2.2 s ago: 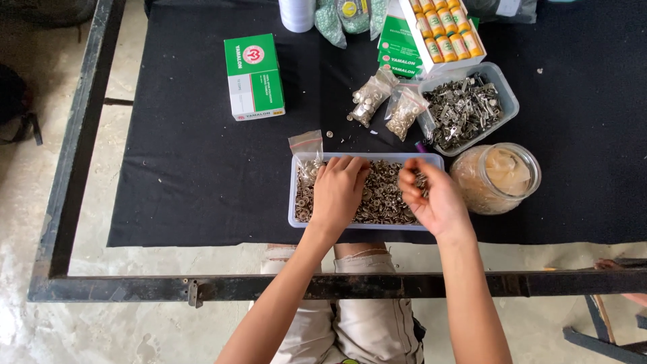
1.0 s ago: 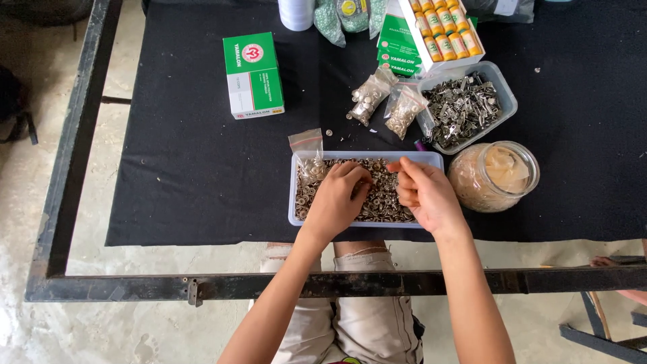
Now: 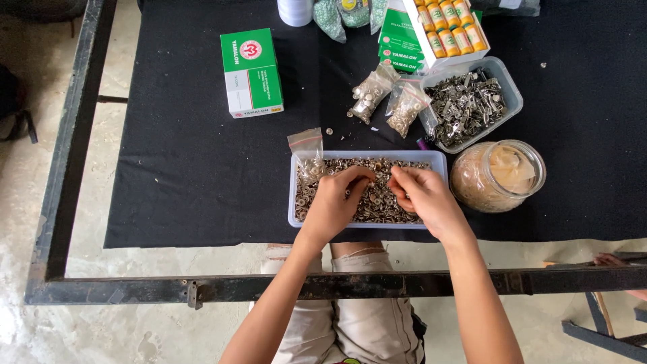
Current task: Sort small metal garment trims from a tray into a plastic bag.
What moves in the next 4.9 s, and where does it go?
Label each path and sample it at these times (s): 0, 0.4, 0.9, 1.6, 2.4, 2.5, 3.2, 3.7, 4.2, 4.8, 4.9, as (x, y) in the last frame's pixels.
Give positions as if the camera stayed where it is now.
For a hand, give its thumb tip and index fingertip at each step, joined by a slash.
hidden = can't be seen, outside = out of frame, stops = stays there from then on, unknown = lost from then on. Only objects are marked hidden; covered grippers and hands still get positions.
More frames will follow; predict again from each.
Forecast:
small clear zip bag with red seal: (307, 155) (307, 155) (307, 155) (325, 164) (363, 186) (363, 186) (368, 184) (375, 179) (370, 182) (368, 189) (368, 190)
left hand: (364, 181)/(376, 176) (359, 177)/(369, 169) (356, 209)/(357, 188) (333, 158)/(331, 154) (373, 193)/(368, 178) (375, 195)/(370, 177) (376, 198)/(369, 164) (376, 183)/(384, 158) (381, 184)/(389, 178) (388, 197)/(390, 182) (390, 204)/(389, 179)
right hand: (395, 168)/(389, 189) (393, 172)/(383, 188) (399, 162)/(395, 186) (390, 170)/(393, 192) (376, 187)/(377, 178) (377, 187)/(378, 183) (375, 190)/(378, 187) (394, 178)/(384, 176) (379, 189)/(377, 182) (392, 194)/(384, 191) (397, 191)/(380, 186)

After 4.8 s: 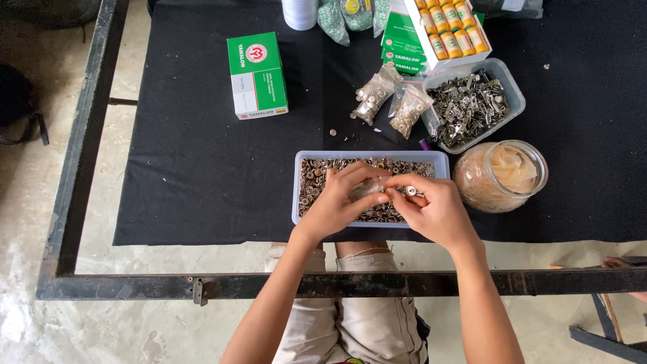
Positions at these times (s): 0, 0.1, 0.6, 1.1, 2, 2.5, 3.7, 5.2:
small clear zip bag with red seal: (368, 189) (368, 190) (367, 192) (367, 187) (366, 191) (359, 178) (362, 183) (364, 185)
handful of silver metal trims: (410, 191) (411, 190) hidden hidden hidden (400, 174) (388, 174) (379, 179)
left hand: (388, 197)/(390, 182) (390, 204)/(389, 180) (390, 204)/(390, 180) (386, 193)/(390, 180) (383, 214)/(375, 180) (378, 192)/(362, 168) (378, 198)/(363, 172) (382, 204)/(367, 174)
right hand: (392, 194)/(384, 191) (397, 191)/(380, 187) (394, 195)/(373, 195) (395, 190)/(377, 190) (395, 208)/(366, 196) (402, 168)/(381, 163) (378, 185)/(368, 167) (381, 184)/(373, 171)

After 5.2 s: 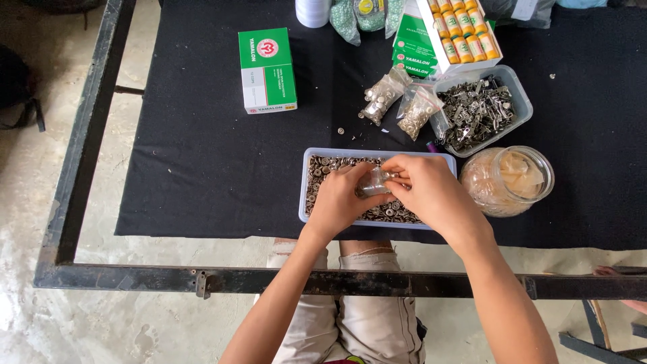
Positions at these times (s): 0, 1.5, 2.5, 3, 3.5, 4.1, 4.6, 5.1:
small clear zip bag with red seal: (372, 183) (326, 153) stops
left hand: (390, 202)/(376, 172) (338, 155)/(315, 130) (381, 197)/(392, 183) (376, 192)/(388, 181) (383, 203)/(390, 191) (377, 193)/(385, 186) (373, 188)/(385, 174) (383, 197)/(390, 176)
right hand: (391, 182)/(384, 169) (397, 189)/(389, 177) (399, 194)/(392, 183) (403, 198)/(396, 188) (396, 198)/(391, 192) (405, 196)/(395, 186) (425, 180)/(409, 171) (394, 194)/(390, 190)

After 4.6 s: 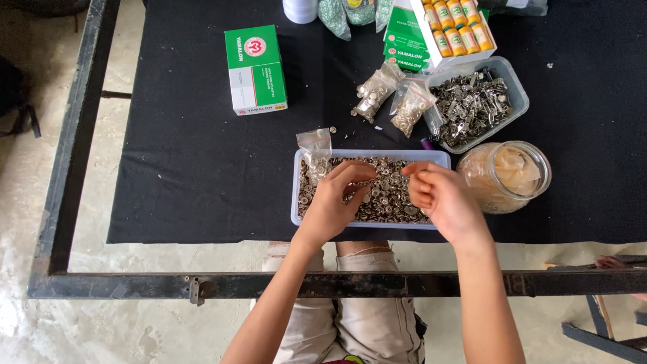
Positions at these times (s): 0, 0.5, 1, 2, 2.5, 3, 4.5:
left hand: (366, 188)/(377, 173) (377, 196)/(383, 174) (372, 178)/(378, 174) (374, 191)/(381, 181) (378, 188)/(381, 183) (378, 196)/(377, 176) (375, 197)/(381, 189)
right hand: (419, 177)/(403, 168) (387, 192)/(383, 188) (393, 184)/(398, 176) (390, 193)/(386, 191) (384, 186)/(376, 190) (432, 166)/(414, 164) (416, 172)/(396, 167)

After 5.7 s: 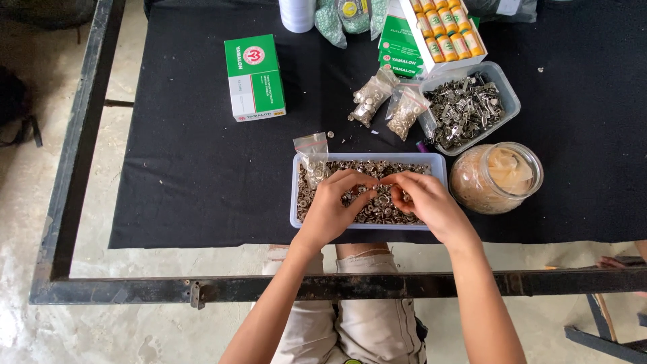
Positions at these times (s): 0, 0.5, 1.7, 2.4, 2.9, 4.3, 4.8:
few silver metal snap rings: hidden hidden (403, 190) (406, 198) hidden hidden (418, 204)
right hand: (399, 178)/(380, 181) (419, 166)/(400, 163) (386, 196)/(388, 195) (384, 206)/(381, 203) (393, 187)/(388, 186) (431, 175)/(417, 169) (398, 209)/(397, 205)

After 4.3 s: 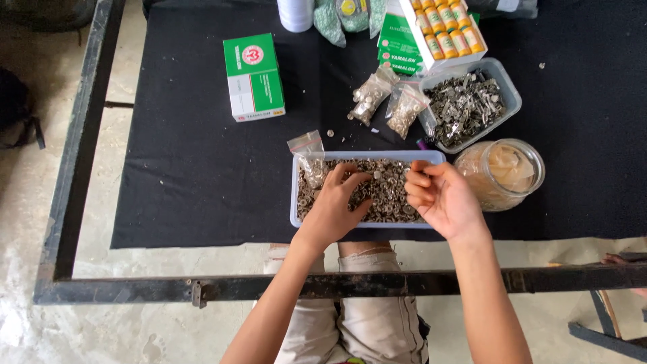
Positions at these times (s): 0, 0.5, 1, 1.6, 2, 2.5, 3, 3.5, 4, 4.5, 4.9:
few silver metal snap rings: hidden (414, 200) (410, 184) (408, 184) (405, 187) (425, 175) hidden hidden hidden hidden hidden
left hand: (368, 201)/(369, 179) (366, 182)/(374, 180) (363, 186)/(378, 176) (375, 187)/(378, 182) (374, 191)/(378, 184) (378, 191)/(373, 175) (378, 183)/(372, 175) (374, 179)/(372, 172) (372, 196)/(368, 180) (364, 192)/(364, 178) (363, 189)/(364, 173)
right hand: (428, 171)/(413, 165) (394, 205)/(393, 202) (386, 189)/(386, 186) (381, 183)/(378, 183) (375, 187)/(379, 187) (426, 160)/(416, 163) (404, 162)/(390, 168) (405, 163)/(389, 169) (408, 166)/(391, 163) (415, 164)/(396, 164) (412, 164)/(396, 163)

